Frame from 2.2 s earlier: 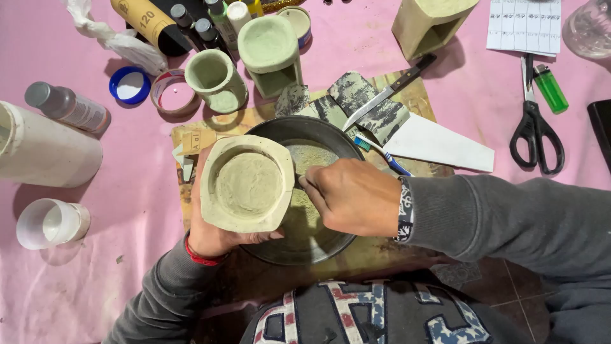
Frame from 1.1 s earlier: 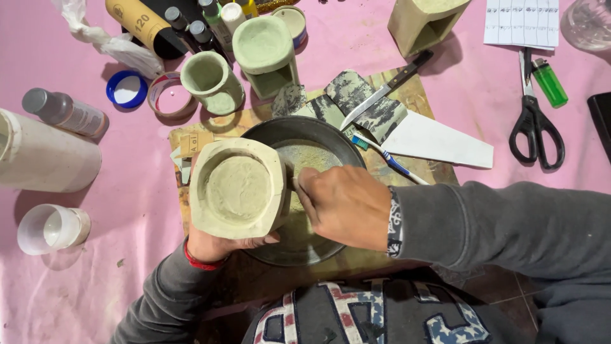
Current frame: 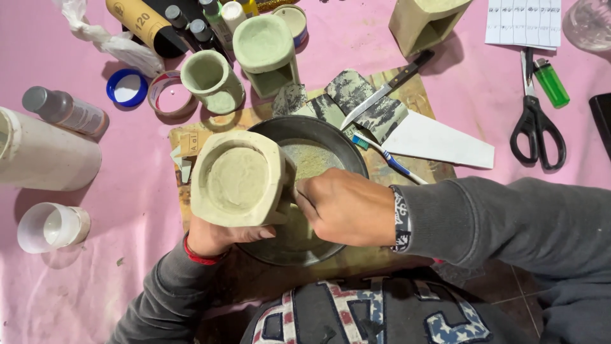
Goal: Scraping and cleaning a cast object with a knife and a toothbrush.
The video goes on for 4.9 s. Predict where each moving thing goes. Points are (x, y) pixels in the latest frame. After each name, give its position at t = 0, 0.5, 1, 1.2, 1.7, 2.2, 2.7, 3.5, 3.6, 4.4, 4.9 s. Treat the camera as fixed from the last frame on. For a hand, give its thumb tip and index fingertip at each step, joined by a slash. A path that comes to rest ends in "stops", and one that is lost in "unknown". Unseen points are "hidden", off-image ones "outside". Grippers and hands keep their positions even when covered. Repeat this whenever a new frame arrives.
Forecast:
pale green square cast burner: (241, 180) (244, 184) (245, 183) (249, 186) (237, 174) (224, 178) (238, 181) (250, 169) (246, 168) (248, 172) (260, 182)
red utility knife: hidden (295, 200) (302, 195) (305, 193) (312, 188) (416, 183) (313, 200) (412, 207) (401, 203) (319, 176) (327, 176)
left hand: (269, 238)/(253, 172) (273, 239)/(238, 149) (274, 241)/(240, 147) (278, 242)/(241, 148) (203, 200)/(239, 153) (204, 205)/(223, 144) (230, 196)/(240, 148) (258, 205)/(253, 142) (268, 214)/(251, 150) (198, 156)/(235, 134) (212, 169)/(253, 149)
right hand: (300, 203)/(316, 209) (301, 206)/(318, 213) (299, 197)/(316, 201) (281, 226)/(299, 224) (324, 201)/(341, 195) (348, 212)/(323, 195) (329, 210)/(344, 199) (303, 208)/(319, 210) (309, 210)/(317, 203) (333, 182)/(355, 186) (341, 182)/(362, 188)

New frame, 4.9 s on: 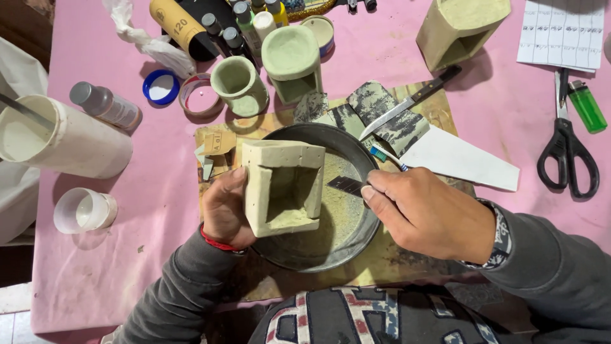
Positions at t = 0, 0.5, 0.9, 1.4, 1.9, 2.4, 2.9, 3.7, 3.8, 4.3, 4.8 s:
pale green square cast burner: (283, 186) (284, 186) (290, 184) (276, 177) (283, 200) (302, 205) (296, 202) (297, 201) (297, 198) (300, 202) (297, 195)
red utility knife: (351, 187) (337, 192) (329, 191) (377, 256) (416, 325) (412, 320) (411, 310) (423, 302) (411, 303) (401, 309) (410, 303)
left hand: (239, 170)/(278, 153) (250, 178)/(281, 162) (263, 196)/(285, 161) (241, 176)/(275, 157) (254, 206)/(276, 188) (285, 214)/(286, 196) (275, 211)/(280, 195) (277, 206)/(283, 194) (282, 205)/(284, 193) (284, 207)/(288, 195) (281, 202)/(285, 191)
right hand: (366, 195)/(385, 203) (351, 201)/(372, 206) (336, 205)/(350, 209) (340, 222)/(329, 235) (345, 251)/(353, 260) (333, 239)/(344, 252) (329, 239)/(344, 258) (331, 227)/(344, 242) (328, 232)/(341, 249) (325, 237)/(335, 249) (330, 240)/(337, 252)

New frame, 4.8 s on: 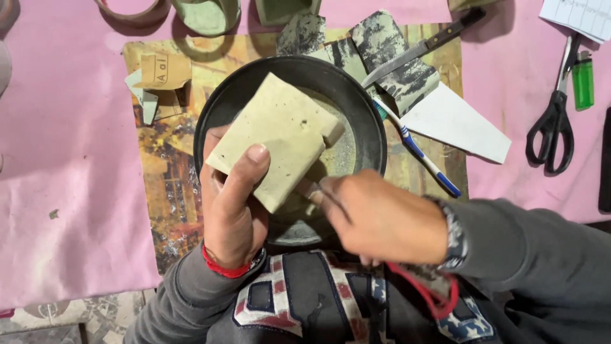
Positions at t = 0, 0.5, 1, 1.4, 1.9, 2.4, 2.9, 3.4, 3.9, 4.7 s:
pale green square cast burner: (275, 140) (274, 141) (273, 143) (264, 141) (265, 140) (266, 140) (265, 141) (266, 144) (264, 143) (261, 140)
red utility knife: (415, 279) (392, 281) (393, 279) (374, 285) (390, 276) (390, 283) (393, 270) (374, 289) (382, 282) (387, 266)
left hand: (255, 152)/(253, 131) (256, 154)/(252, 133) (256, 157)/(250, 133) (246, 155)/(240, 133) (244, 155)/(240, 133) (243, 153)/(239, 131) (248, 154)/(241, 132) (245, 156)/(238, 134) (238, 155)/(236, 133) (235, 155)/(237, 131)
right hand: (318, 202)/(322, 214) (302, 199)/(310, 214) (309, 191)/(314, 207) (296, 193)/(309, 218) (315, 192)/(315, 207) (306, 201)/(314, 218) (318, 187)/(316, 199) (300, 198)/(312, 219) (302, 194)/(315, 218) (309, 184)/(309, 200)

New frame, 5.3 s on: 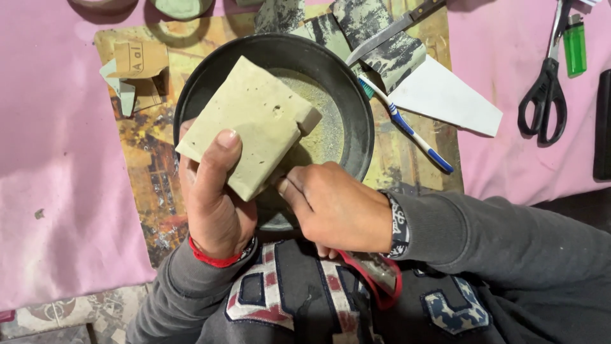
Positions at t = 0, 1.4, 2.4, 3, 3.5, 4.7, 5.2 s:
pale green square cast burner: (248, 126) (248, 123) (245, 123) (246, 122) (253, 124) (223, 114) (223, 113)
red utility knife: (370, 268) (375, 241) (362, 259) (366, 264) (365, 264) (378, 216) (369, 210)
left hand: (222, 139)/(221, 113) (222, 138)/(220, 114) (223, 137)/(215, 113) (222, 136)/(218, 112) (228, 140)/(219, 112) (185, 131)/(206, 91) (185, 129)/(205, 95)
right hand: (280, 189)/(299, 213) (299, 158)/(307, 183) (285, 178)/(295, 195) (285, 190)/(284, 204) (283, 187)/(294, 209) (317, 171)/(313, 194) (310, 166)/(317, 195)

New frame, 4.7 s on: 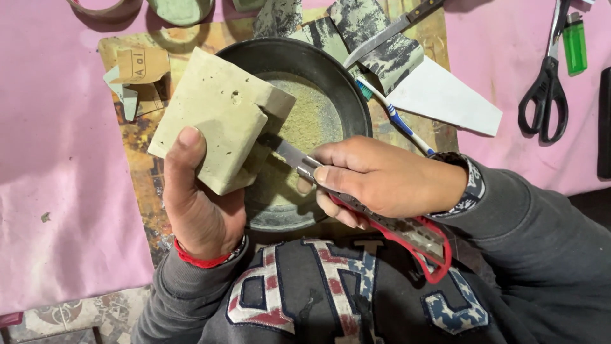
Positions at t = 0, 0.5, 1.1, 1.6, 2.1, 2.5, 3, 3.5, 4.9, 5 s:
pale green square cast burner: (221, 119) (222, 119) (234, 120) (234, 122) (235, 123) (239, 124) (264, 132) (246, 123) stops
red utility knife: (377, 218) (368, 212) (376, 244) (368, 245) (368, 246) (383, 245) (328, 169) (341, 175) (364, 246) (365, 247)
left hand: (185, 136)/(206, 99) (185, 135)/(205, 103) (201, 135)/(217, 105) (207, 137)/(215, 101) (210, 140)/(214, 103) (212, 146)/(214, 109) (292, 195)/(242, 118) (192, 116)/(230, 93) (228, 136)/(228, 108) (227, 135)/(229, 103)
right hand: (315, 174)/(312, 197) (308, 169)/(316, 198) (285, 177)/(293, 199) (271, 174)/(286, 192) (278, 173)/(293, 193) (284, 177)/(300, 185) (351, 187)/(355, 176) (353, 196)/(367, 193) (285, 161)/(302, 186) (293, 177)/(297, 188)

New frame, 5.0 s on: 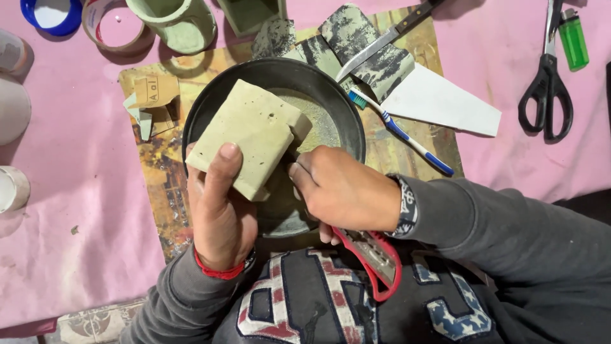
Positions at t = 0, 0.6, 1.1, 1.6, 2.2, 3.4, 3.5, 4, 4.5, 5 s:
left hand: (227, 148)/(232, 120) (223, 144)/(239, 117) (227, 142)/(231, 113) (226, 144)/(235, 117) (222, 148)/(232, 116) (228, 148)/(231, 116) (227, 147)/(233, 118) (218, 145)/(226, 117) (219, 148)/(222, 112) (220, 147)/(222, 111)
right hand: (292, 184)/(299, 195) (292, 175)/(295, 195) (278, 190)/(292, 215) (287, 211)/(294, 199) (289, 201)/(297, 207) (292, 193)/(303, 197) (284, 186)/(300, 209) (282, 189)/(296, 213) (292, 194)/(296, 209) (279, 184)/(284, 200)

